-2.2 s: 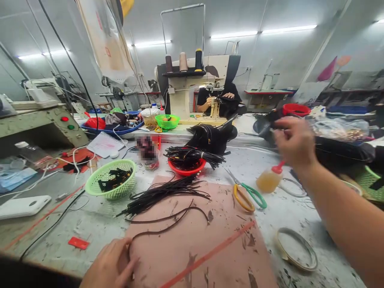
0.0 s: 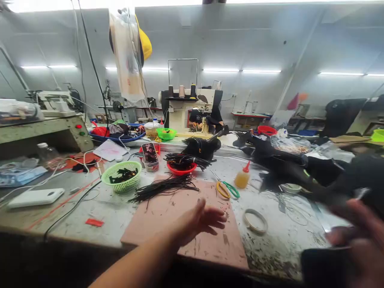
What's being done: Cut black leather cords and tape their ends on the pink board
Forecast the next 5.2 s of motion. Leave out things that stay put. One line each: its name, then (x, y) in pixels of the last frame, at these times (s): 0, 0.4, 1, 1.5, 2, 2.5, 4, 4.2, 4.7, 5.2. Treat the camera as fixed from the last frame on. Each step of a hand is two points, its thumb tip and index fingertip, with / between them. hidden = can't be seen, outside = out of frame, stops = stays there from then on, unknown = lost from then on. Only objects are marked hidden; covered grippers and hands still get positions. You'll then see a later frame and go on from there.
black leather boot upper: hidden (243, 255) (211, 278) (226, 250) (251, 255) (234, 277) outside outside outside outside
roll of whitish tape: (256, 222) (256, 222) (237, 228) (249, 223) (260, 219) stops
left hand: (206, 197)/(225, 215) (219, 243)/(233, 219) (198, 250)/(209, 232) (198, 240)/(204, 234) (223, 258)/(231, 240) (206, 250)/(216, 234) (206, 236)/(210, 248) (205, 238)/(210, 248) (205, 247)/(218, 252) (213, 262)/(211, 261)

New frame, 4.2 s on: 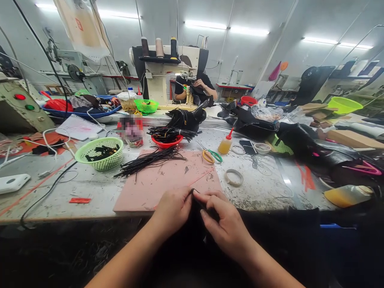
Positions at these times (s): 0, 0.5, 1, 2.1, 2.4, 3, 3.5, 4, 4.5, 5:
black leather boot upper: (195, 236) (188, 238) (185, 248) (206, 248) (207, 248) (209, 241) stops
left hand: (190, 196)/(195, 202) (190, 203)/(201, 204) (198, 212)/(196, 211) (191, 231)/(204, 215) (191, 232)/(204, 213) (192, 212)/(202, 216) (192, 215)/(201, 216) (198, 215)/(206, 213) (199, 218)/(204, 214) (200, 215)/(203, 214)
right hand: (206, 212)/(208, 218) (200, 217)/(193, 215) (206, 235)/(219, 244) (193, 214)/(202, 219) (195, 214)/(205, 220) (202, 213)/(208, 207) (200, 203)/(207, 207) (208, 203)/(209, 206) (202, 204)/(205, 206) (209, 199)/(200, 197)

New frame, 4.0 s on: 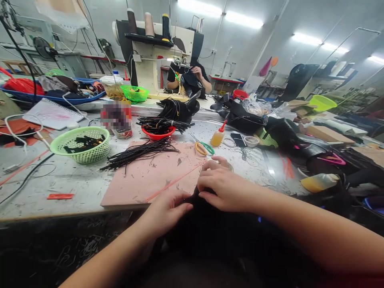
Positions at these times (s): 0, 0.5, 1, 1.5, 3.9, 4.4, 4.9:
black leather boot upper: (201, 230) (202, 234) (202, 233) (197, 229) (238, 235) (225, 226) (215, 219)
left hand: (193, 206)/(200, 204) (194, 209)/(198, 205) (195, 206)/(197, 205) (194, 197)/(194, 202) (161, 238)/(173, 195) unknown
right hand: (203, 194)/(204, 197) (197, 196)/(199, 198) (203, 190)/(194, 188) (200, 200)/(189, 188) unknown

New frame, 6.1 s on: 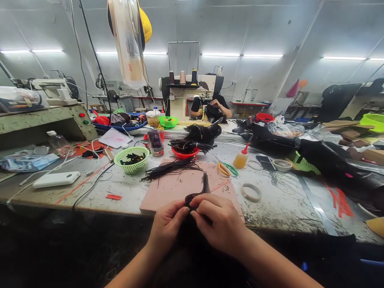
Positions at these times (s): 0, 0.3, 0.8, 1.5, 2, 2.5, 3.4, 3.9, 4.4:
black leather boot upper: (195, 236) (196, 234) (198, 235) (201, 233) (198, 233) (200, 238) (199, 235) (202, 232) (203, 228)
left hand: (189, 208)/(194, 202) (189, 209)/(194, 205) (189, 207)/(195, 204) (186, 202)/(191, 199) (184, 203)/(189, 203) (187, 203)/(184, 208) (193, 209)/(197, 200) (193, 206)/(201, 200) (197, 202)/(207, 194)
right hand: (196, 211)/(199, 222) (197, 209)/(198, 217) (197, 208)/(198, 216) (202, 202)/(206, 207) (198, 198)/(202, 203) (202, 210)/(207, 209) (206, 202)/(210, 199) (207, 194)/(211, 194) (205, 192)/(210, 194)

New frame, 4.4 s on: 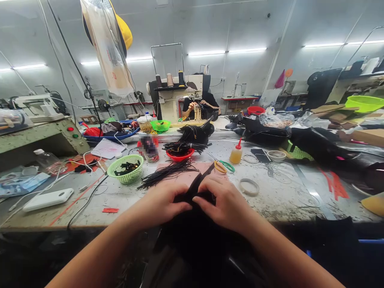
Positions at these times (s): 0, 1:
black leather boot upper: (198, 236) (203, 228)
left hand: (191, 208)/(200, 199) (197, 199)/(207, 188)
right hand: (198, 198)/(203, 199) (204, 191)/(209, 195)

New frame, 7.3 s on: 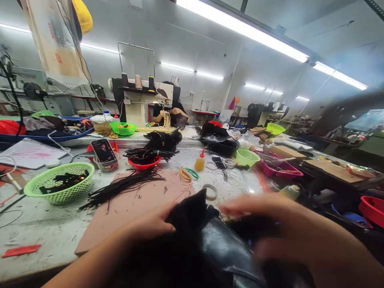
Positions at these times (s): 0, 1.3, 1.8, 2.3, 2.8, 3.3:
black leather boot upper: (201, 240) (182, 263) (179, 276) (179, 277) (178, 281) (183, 279)
left hand: (173, 233)/(191, 209) (164, 227)/(171, 228) (162, 232)/(169, 241) (167, 243)/(173, 242) (158, 240)/(164, 250) (158, 241)/(163, 250)
right hand: (224, 217)/(219, 192) (180, 236)/(171, 223) (172, 242)/(170, 246) (176, 231)/(177, 238) (169, 245)/(167, 249) (166, 249)/(159, 253)

